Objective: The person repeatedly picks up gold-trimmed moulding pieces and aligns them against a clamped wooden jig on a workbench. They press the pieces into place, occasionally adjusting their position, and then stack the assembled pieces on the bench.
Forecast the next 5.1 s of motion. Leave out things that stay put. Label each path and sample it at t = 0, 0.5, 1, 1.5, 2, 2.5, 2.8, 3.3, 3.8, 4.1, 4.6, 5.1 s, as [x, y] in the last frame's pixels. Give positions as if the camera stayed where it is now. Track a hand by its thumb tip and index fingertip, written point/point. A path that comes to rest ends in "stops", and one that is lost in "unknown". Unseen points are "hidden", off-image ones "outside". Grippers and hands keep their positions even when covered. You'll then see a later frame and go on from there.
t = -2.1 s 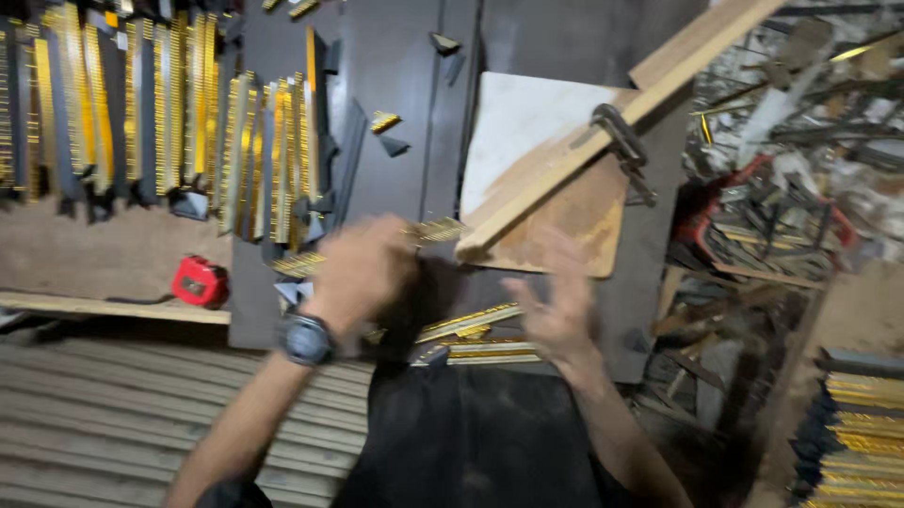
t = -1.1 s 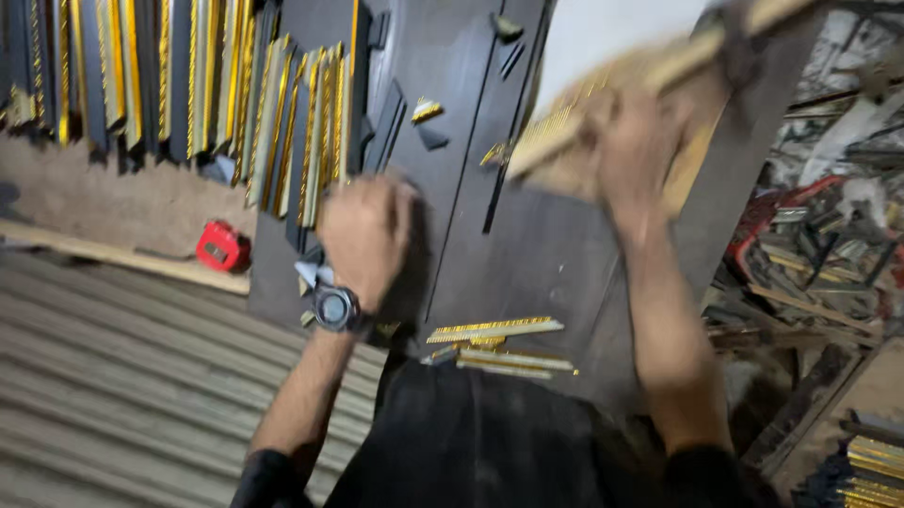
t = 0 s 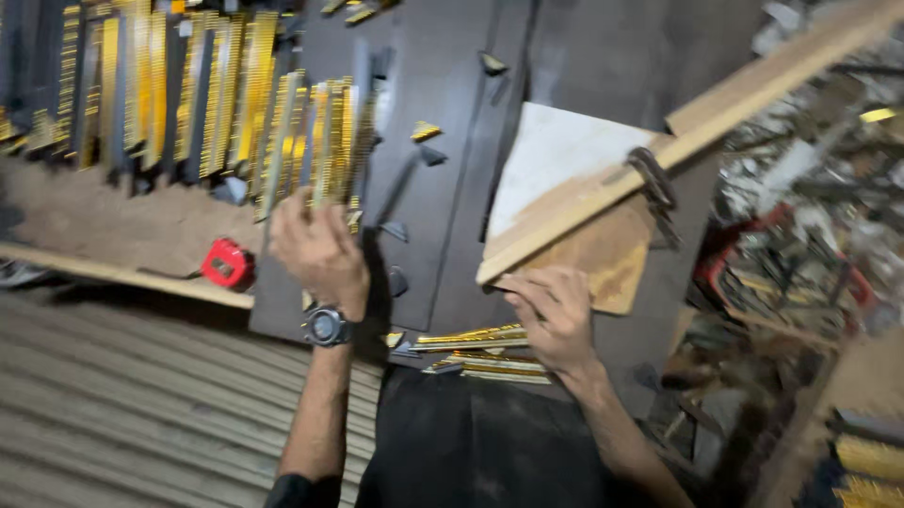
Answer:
wooden jig with clamp: [576, 209] [576, 209] [576, 209] [576, 209] [576, 209] [576, 209] [576, 209] [590, 187] [583, 207] [583, 207] [603, 136] [568, 217]
gold-trimmed moulding piece: [322, 176] [484, 248] [349, 89] hidden hidden hidden hidden hidden hidden hidden hidden hidden
gold-trimmed moulding piece: hidden hidden hidden hidden [311, 160] [519, 242] [543, 220] [553, 213] [485, 326] [497, 334] stops
gold-trimmed moulding piece: hidden hidden hidden hidden hidden hidden hidden [336, 175] [422, 220] [534, 233] [545, 165] [505, 276]
left hand: [342, 212]/[332, 206] [435, 274]/[428, 264] [327, 181]/[322, 165] [296, 118]/[274, 110] [312, 193]/[297, 183] [493, 273]/[486, 256] [499, 260]/[490, 252] [337, 193]/[314, 171] [399, 254]/[386, 228] [481, 262]/[481, 246] [427, 228]/[414, 224] [320, 198]/[301, 193]
right hand: [508, 298]/[511, 280] [520, 294]/[530, 267] [588, 261]/[603, 238] [598, 293]/[606, 277] [585, 293]/[588, 278] [536, 227]/[533, 224] [537, 271]/[542, 231] [563, 192]/[553, 174] [503, 317]/[499, 295] [527, 224]/[527, 209] [564, 171]/[570, 152] [537, 267]/[524, 255]

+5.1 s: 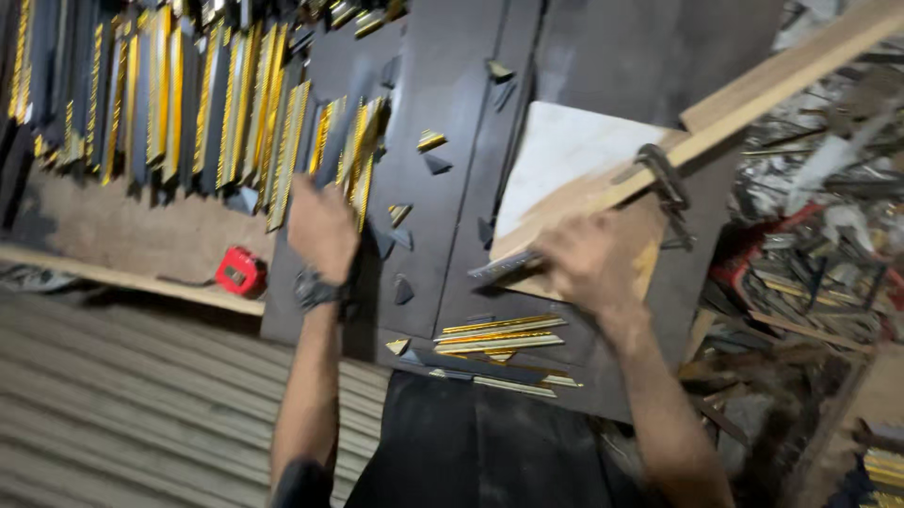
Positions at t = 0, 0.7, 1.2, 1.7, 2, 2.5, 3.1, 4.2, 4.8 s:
wooden jig with clamp: [586, 206] [586, 206] [637, 118] [605, 212] [605, 212] [605, 212] [598, 223] [608, 200] [603, 211]
gold-trimmed moulding piece: [516, 265] [494, 295] stops
gold-trimmed moulding piece: [353, 155] [527, 220] [578, 151] [516, 300] hidden hidden hidden hidden hidden
gold-trimmed moulding piece: hidden hidden [333, 154] [345, 156] [501, 275] [548, 218] [561, 235] hidden hidden
gold-trimmed moulding piece: hidden hidden hidden hidden hidden [332, 170] [348, 188] [575, 209] [559, 229]
left hand: [332, 182]/[313, 176] [473, 254]/[469, 243] [383, 191]/[346, 171] [342, 188]/[331, 183] [469, 255]/[469, 236] [496, 261]/[489, 253] [350, 212]/[322, 200] [516, 253]/[507, 246] [351, 203]/[328, 196]
right hand: [549, 257]/[536, 244] [512, 247]/[520, 217] [591, 156]/[586, 157] [547, 299]/[531, 297] [511, 292]/[510, 275] [540, 263]/[553, 216] [569, 239]/[563, 215] [555, 267]/[557, 228] [574, 247]/[566, 220]

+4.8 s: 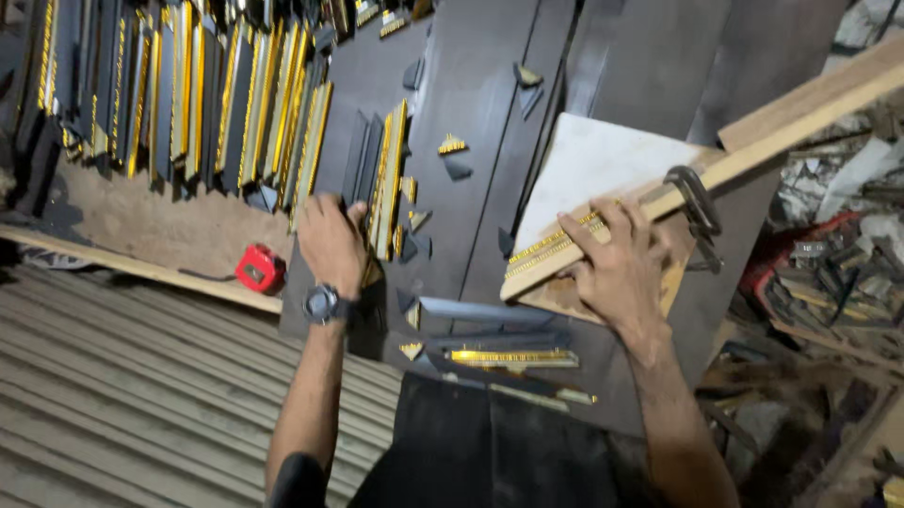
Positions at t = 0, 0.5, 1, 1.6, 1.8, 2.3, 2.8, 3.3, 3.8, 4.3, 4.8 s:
wooden jig with clamp: [607, 226] [614, 212] [614, 212] [603, 212] [611, 211] [611, 211] [611, 211] [601, 208] [630, 205] [630, 205] [610, 221]
gold-trimmed moulding piece: [562, 243] [507, 319] hidden hidden hidden hidden hidden hidden hidden hidden hidden
gold-trimmed moulding piece: [353, 169] [483, 287] [577, 217] [558, 226] [535, 272] hidden hidden hidden hidden hidden hidden
gold-trimmed moulding piece: [371, 169] [371, 169] [371, 169] [363, 150] [363, 154] [557, 237] [586, 210] [553, 223] [520, 304] stops
gold-trimmed moulding piece: hidden hidden hidden hidden hidden [378, 164] [378, 164] [379, 150] [538, 247] [559, 217] [565, 238]
gold-trimmed moulding piece: hidden hidden hidden hidden hidden [399, 155] [399, 155] [399, 155] [399, 155] [399, 155] [390, 171]
left hand: [357, 209]/[335, 201] [451, 280]/[459, 259] [513, 265]/[509, 255] [371, 199]/[345, 189] [362, 185]/[343, 184] [498, 268]/[494, 248] [514, 238]/[501, 235] [376, 200]/[366, 196] [471, 272]/[476, 252] [500, 255]/[491, 250] [387, 203]/[366, 196]
right hand: [578, 261]/[570, 233] [518, 302]/[521, 282] [551, 276]/[554, 236] [572, 249]/[566, 215] [565, 263]/[559, 243] [541, 240]/[541, 224] [580, 246]/[579, 213] [577, 253]/[567, 222] [532, 274]/[530, 259] [543, 270]/[543, 229] [573, 243]/[563, 212]

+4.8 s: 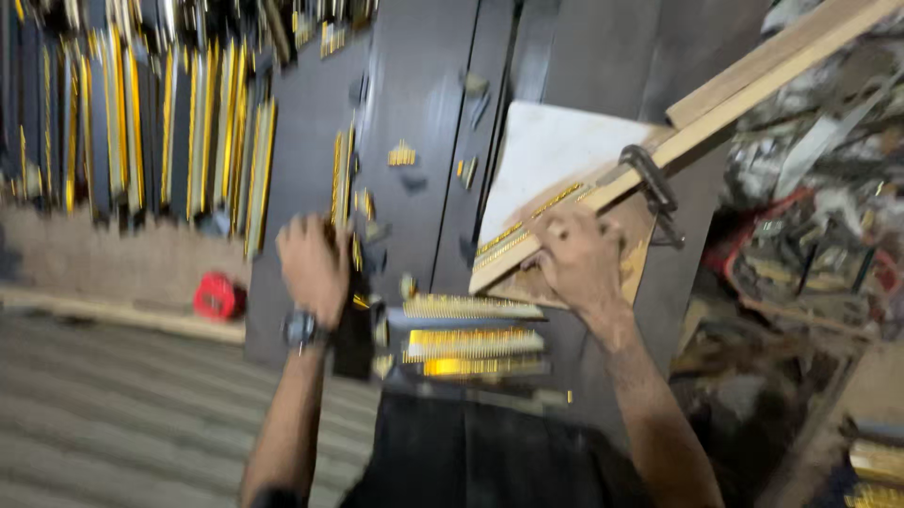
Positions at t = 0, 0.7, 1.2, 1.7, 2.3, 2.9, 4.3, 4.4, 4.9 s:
wooden jig with clamp: [572, 209] [571, 185] [571, 185] [572, 158] [596, 158] stops
gold-trimmed moulding piece: [530, 230] [495, 285] [495, 285] [495, 285] hidden hidden hidden hidden hidden
gold-trimmed moulding piece: [342, 181] [545, 220] [533, 194] [527, 197] hidden hidden hidden hidden hidden
bundle of gold-trimmed moulding pieces: hidden hidden hidden hidden [540, 354] [524, 372] [512, 323] [506, 337] [482, 318]
left hand: [349, 213]/[327, 207] [467, 268]/[472, 241] [455, 234]/[446, 233] [409, 278]/[403, 260] [522, 406]/[534, 308] [504, 389]/[512, 353] [476, 375]/[482, 319] [467, 387]/[479, 325] [475, 337]/[472, 291]
right hand: [540, 234]/[527, 203] [512, 235]/[509, 219] [525, 223]/[510, 196] [527, 222]/[529, 190] [579, 428]/[589, 422] [504, 387]/[503, 366] [490, 343]/[505, 309] [482, 350]/[502, 309] [474, 336]/[480, 306]

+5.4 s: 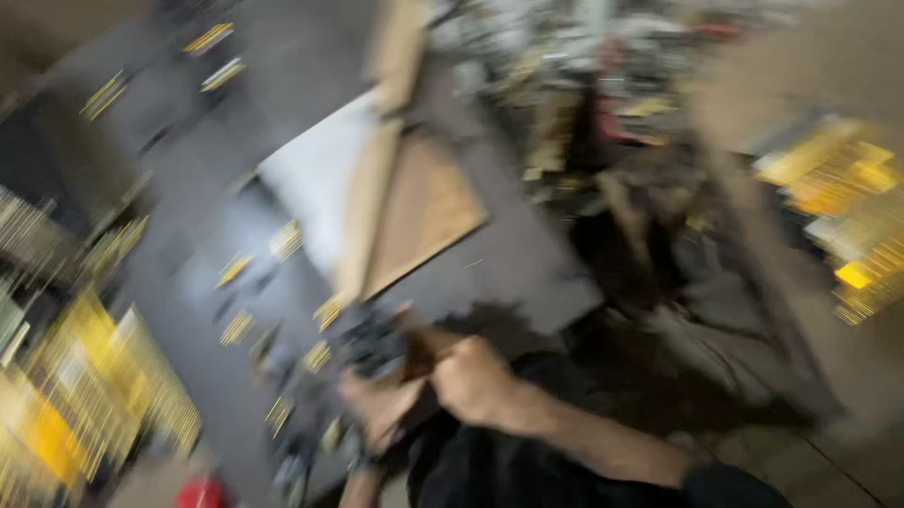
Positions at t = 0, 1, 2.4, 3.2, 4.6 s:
bundle of gold-trimmed moulding pieces: [379, 347] [695, 100] [698, 117] [664, 107] [648, 112]
row of stacked gold and black mouldings: [840, 212] [840, 212] [818, 156] [797, 117] [746, 132]
left hand: [428, 356]/[395, 327] [722, 127]/[712, 75] [744, 122]/[714, 91] [704, 178]/[672, 132] [719, 233]/[708, 199]
right hand: [436, 366]/[415, 325] [828, 220]/[826, 220] [775, 206]/[794, 205] [776, 93]/[729, 79] [790, 106]/[724, 104]

